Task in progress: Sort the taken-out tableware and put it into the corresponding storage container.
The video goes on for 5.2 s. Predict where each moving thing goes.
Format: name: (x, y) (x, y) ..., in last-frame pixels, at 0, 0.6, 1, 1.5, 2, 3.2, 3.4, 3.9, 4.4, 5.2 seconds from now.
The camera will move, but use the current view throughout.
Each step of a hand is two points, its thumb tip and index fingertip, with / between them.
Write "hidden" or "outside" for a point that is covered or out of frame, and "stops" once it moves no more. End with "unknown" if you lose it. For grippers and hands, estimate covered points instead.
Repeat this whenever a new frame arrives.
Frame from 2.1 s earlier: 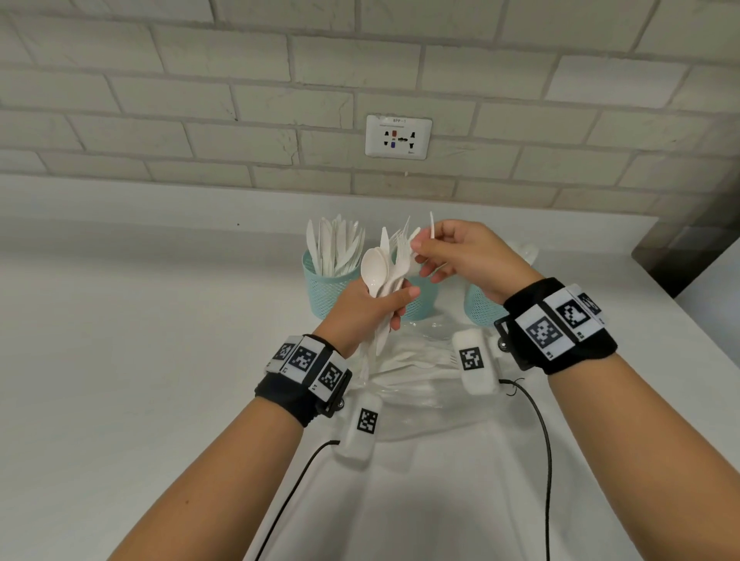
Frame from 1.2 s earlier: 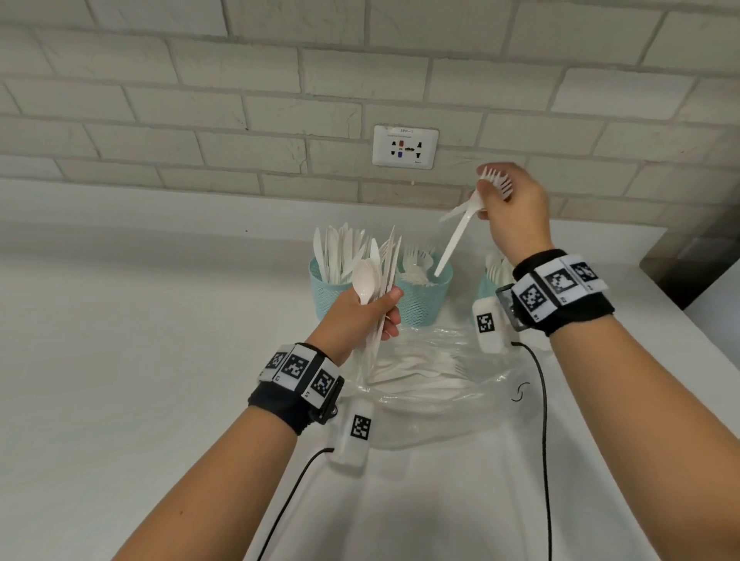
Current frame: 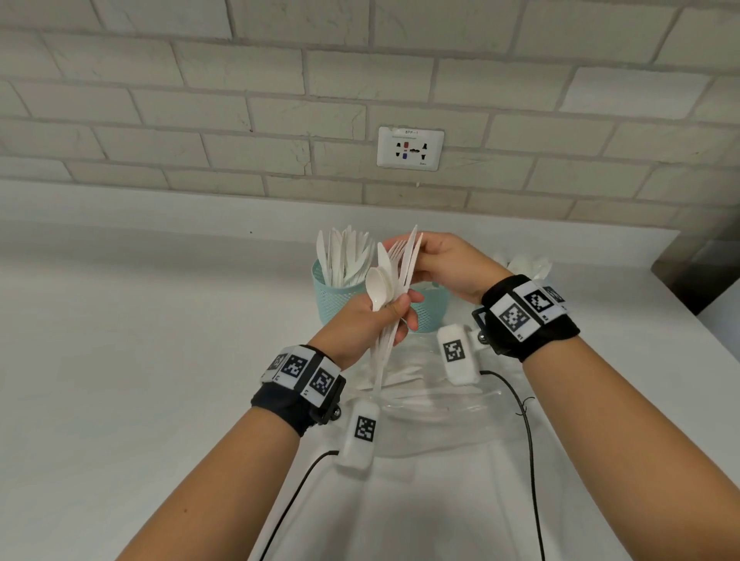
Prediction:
small bunch of white plastic cutlery: (390, 291) (390, 311) (381, 316) (373, 290) (378, 290) (376, 265) (366, 245) (290, 103) (349, 240) hidden
white plastic fork: (397, 254) (395, 257) (454, 200) hidden hidden hidden hidden hidden hidden hidden
white plastic spoon: hidden hidden hidden hidden hidden (501, 206) (538, 237) (517, 274) (511, 277) hidden
clear plastic bag: (437, 405) (437, 405) (437, 405) (437, 405) (437, 405) (437, 405) (437, 405) (437, 405) (437, 405) (422, 411)
left hand: (407, 293)/(422, 300) (413, 322)/(408, 337) (397, 322)/(408, 328) (393, 298)/(394, 309) (403, 291)/(406, 301) (386, 276)/(395, 293) (381, 251)/(374, 284) (319, 93)/(315, 151) (365, 242)/(358, 261) (402, 389)/(402, 394)
right hand: (399, 256)/(380, 252) (395, 249)/(379, 242) (478, 171)/(467, 157) (438, 247)/(420, 231) (387, 245)/(380, 252) (522, 178)/(529, 180) (551, 205)/(553, 212) (520, 273)/(516, 261) (512, 284)/(510, 267) (440, 410)/(431, 409)

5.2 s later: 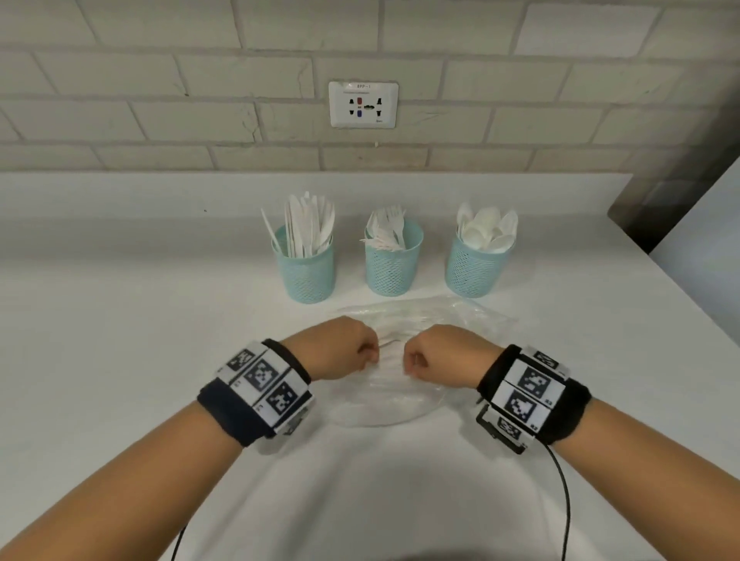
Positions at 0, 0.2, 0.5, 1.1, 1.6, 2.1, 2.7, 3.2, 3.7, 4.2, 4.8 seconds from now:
large bunch of white plastic cutlery: (391, 353) (389, 349) (386, 359) (380, 353) (395, 348) (388, 354) (390, 354) (401, 352) (412, 360) (390, 320) (380, 256)
clear plastic bag: (391, 368) (391, 368) (389, 372) (382, 368) (389, 366) (385, 370) (390, 371) (394, 370) (405, 375) (404, 372) (394, 375)
left hand: (374, 351)/(375, 356) (350, 359)/(339, 346) (338, 380)/(323, 358) (351, 387)/(333, 334) (371, 380)/(379, 328) (348, 391)/(347, 334) (366, 384)/(363, 329) (380, 379)/(374, 335) (387, 377)/(383, 351) (378, 347)/(374, 356) (400, 266)/(402, 283)
right hand: (414, 367)/(406, 368) (432, 379)/(429, 333) (438, 365)/(433, 334) (433, 354)/(421, 337) (434, 367)/(422, 326) (438, 361)/(429, 332) (433, 376)/(406, 321) (436, 381)/(419, 315) (431, 385)/(415, 312) (441, 370)/(433, 296) (426, 361)/(422, 308)

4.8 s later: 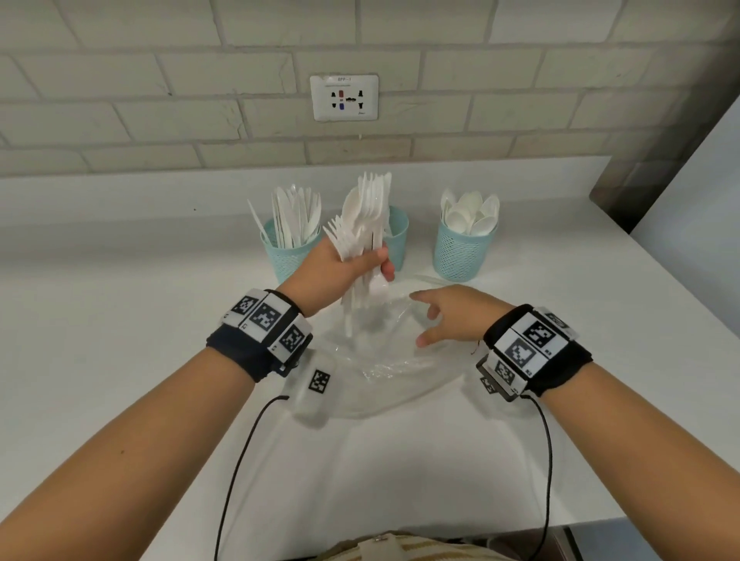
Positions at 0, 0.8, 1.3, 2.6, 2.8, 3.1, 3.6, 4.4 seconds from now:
large bunch of white plastic cutlery: (362, 237) (310, 232) (314, 235) (339, 244) (337, 239) (341, 248) (326, 241) (331, 239)
few white plastic forks: hidden (351, 245) (366, 234) (404, 166) (358, 230) (387, 189) (414, 144) hidden
left hand: (384, 249)/(387, 265) (333, 221)/(344, 224) (342, 232)/(348, 236) (363, 257)/(359, 262) (354, 256)/(360, 268) (369, 266)/(359, 265) (355, 257)/(344, 259) (363, 254)/(347, 251)
right hand: (415, 341)/(410, 292) (390, 249)/(384, 248) (377, 257)/(384, 253) (376, 168)/(379, 163) (320, 263)/(334, 243) (371, 192)/(358, 197) (400, 126)/(394, 117) (335, 205)/(351, 206)

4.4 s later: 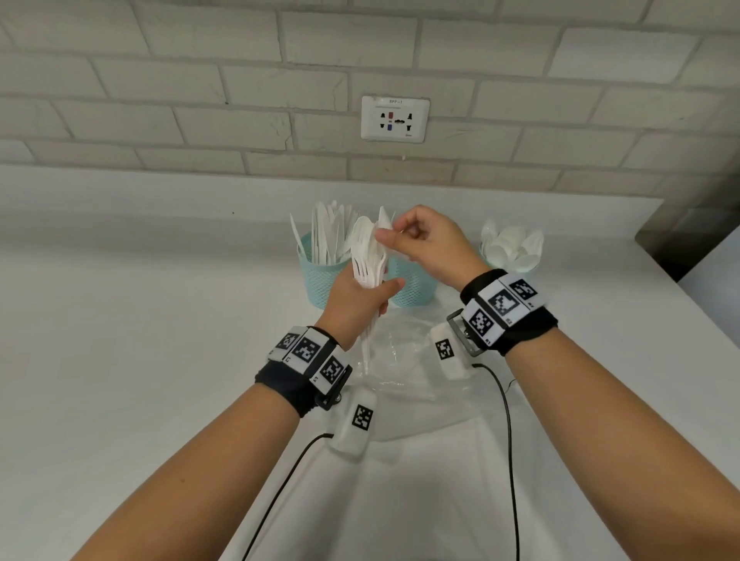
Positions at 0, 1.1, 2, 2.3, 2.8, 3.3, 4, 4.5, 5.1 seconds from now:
large bunch of white plastic cutlery: (369, 261) (362, 262) (396, 267) (391, 268) (386, 260) (390, 260) (369, 256) (323, 253) (311, 252)
pair of white plastic spoons: hidden (435, 200) (479, 196) (561, 160) (521, 225) hidden hidden hidden hidden
white plastic knife: hidden hidden hidden hidden hidden hidden (402, 245) (415, 163) (342, 234)
left hand: (400, 280)/(384, 275) (387, 267)/(378, 277) (422, 279)/(408, 290) (414, 278)/(401, 290) (412, 271)/(400, 284) (418, 272)/(403, 282) (393, 257)/(397, 266) (349, 253)/(340, 270) (342, 262)/(329, 270)
right hand: (378, 229)/(393, 231) (394, 200)/(414, 185) (474, 173)/(485, 172) (552, 138)/(558, 129) (497, 221)/(511, 203) (450, 209)/(453, 211) (396, 238)/(391, 230) (422, 146)/(423, 138) (343, 241)/(339, 226)

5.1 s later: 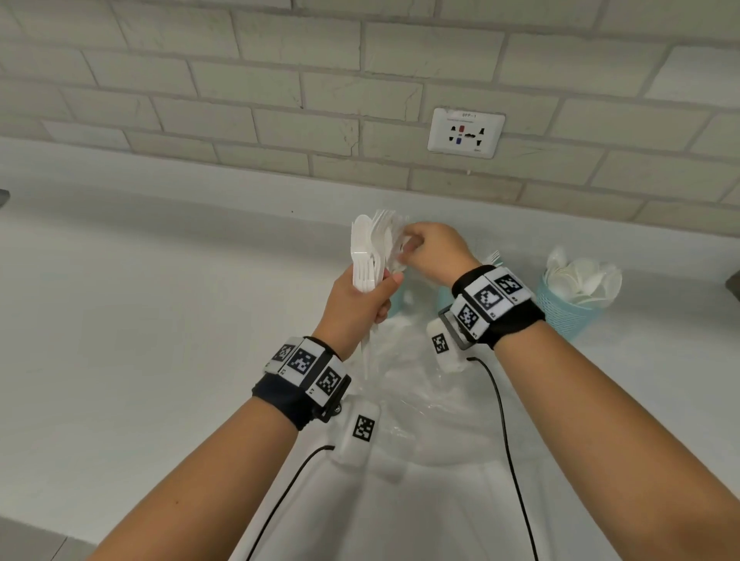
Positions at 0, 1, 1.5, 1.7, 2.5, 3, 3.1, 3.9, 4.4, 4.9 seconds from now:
large bunch of white plastic cutlery: (369, 261) (414, 269) (419, 267) (425, 271) (456, 278) (452, 274) (451, 273) hidden hidden hidden
handful of white plastic forks: hidden (465, 237) (446, 272) (459, 262) (482, 261) (479, 263) (483, 264) (534, 211) hidden hidden
white plastic spoon: hidden hidden hidden hidden hidden hidden hidden (412, 239) (429, 205) (600, 177)
left hand: (398, 275)/(384, 282) (445, 292)/(432, 289) (446, 300)/(438, 279) (457, 299)/(444, 276) (474, 304)/(464, 281) (464, 317)/(463, 266) (465, 313)/(466, 270) (413, 257)/(433, 251) (430, 226)/(446, 194) (596, 181)/(595, 161)
right hand: (400, 253)/(397, 237) (430, 241)/(446, 230) (414, 284)/(428, 283) (438, 271)/(436, 266) (452, 272)/(452, 261) (440, 273)/(444, 267) (451, 274)/(453, 270) (506, 214)/(517, 197) (472, 240)/(502, 220) (547, 310)/(623, 247)

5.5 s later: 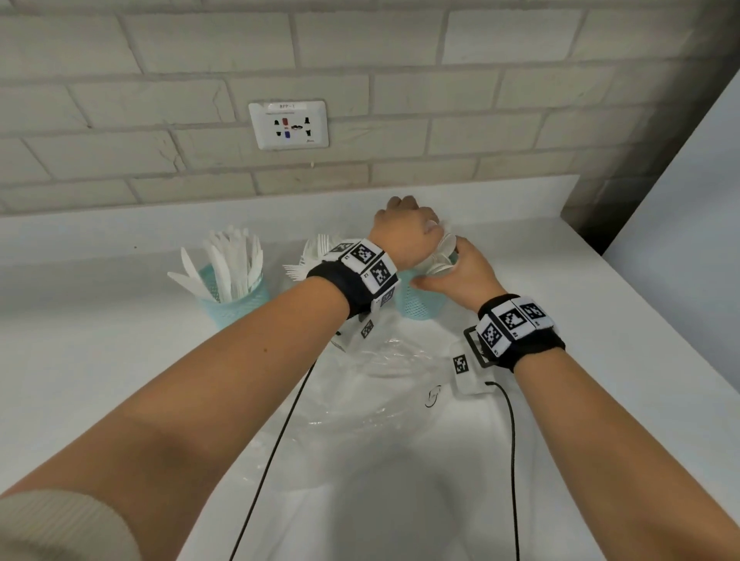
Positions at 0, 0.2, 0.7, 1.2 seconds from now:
clear plastic bag: (358, 403) (358, 403) (358, 403) (339, 400)
left hand: (429, 222)/(432, 218) (430, 231)/(427, 230) (332, 352)/(320, 314) (300, 477)/(276, 359)
right hand: (412, 284)/(432, 251) (412, 283)/(431, 251) (427, 270)/(490, 203) (389, 435)/(357, 335)

